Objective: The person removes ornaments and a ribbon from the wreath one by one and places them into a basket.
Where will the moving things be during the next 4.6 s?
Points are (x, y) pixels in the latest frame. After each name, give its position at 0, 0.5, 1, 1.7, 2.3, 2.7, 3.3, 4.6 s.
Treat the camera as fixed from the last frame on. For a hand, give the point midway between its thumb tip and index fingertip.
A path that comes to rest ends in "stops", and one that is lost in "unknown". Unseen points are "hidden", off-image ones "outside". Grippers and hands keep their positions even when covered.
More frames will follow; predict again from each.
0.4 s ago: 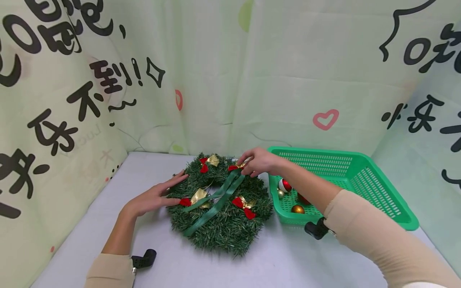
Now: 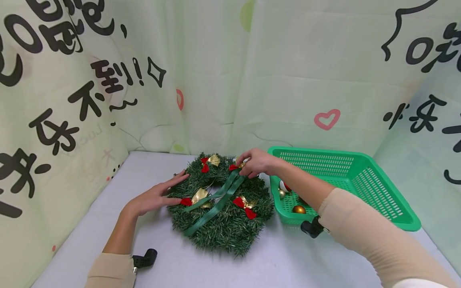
green satin ribbon: (225, 194) (225, 194) (225, 194) (225, 191) (224, 188) (234, 185) (238, 179) (265, 172)
right hand: (244, 169) (242, 171) (244, 169) (248, 162) (255, 157) (263, 153) (276, 148) (297, 140)

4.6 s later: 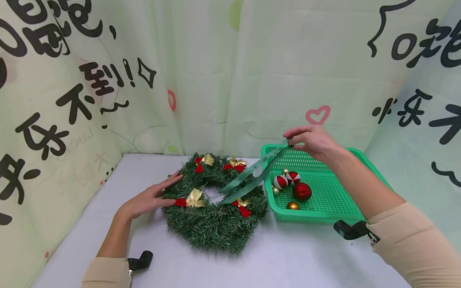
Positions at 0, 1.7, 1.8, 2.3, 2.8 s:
green satin ribbon: (258, 170) hidden (322, 164) (311, 168) (300, 170)

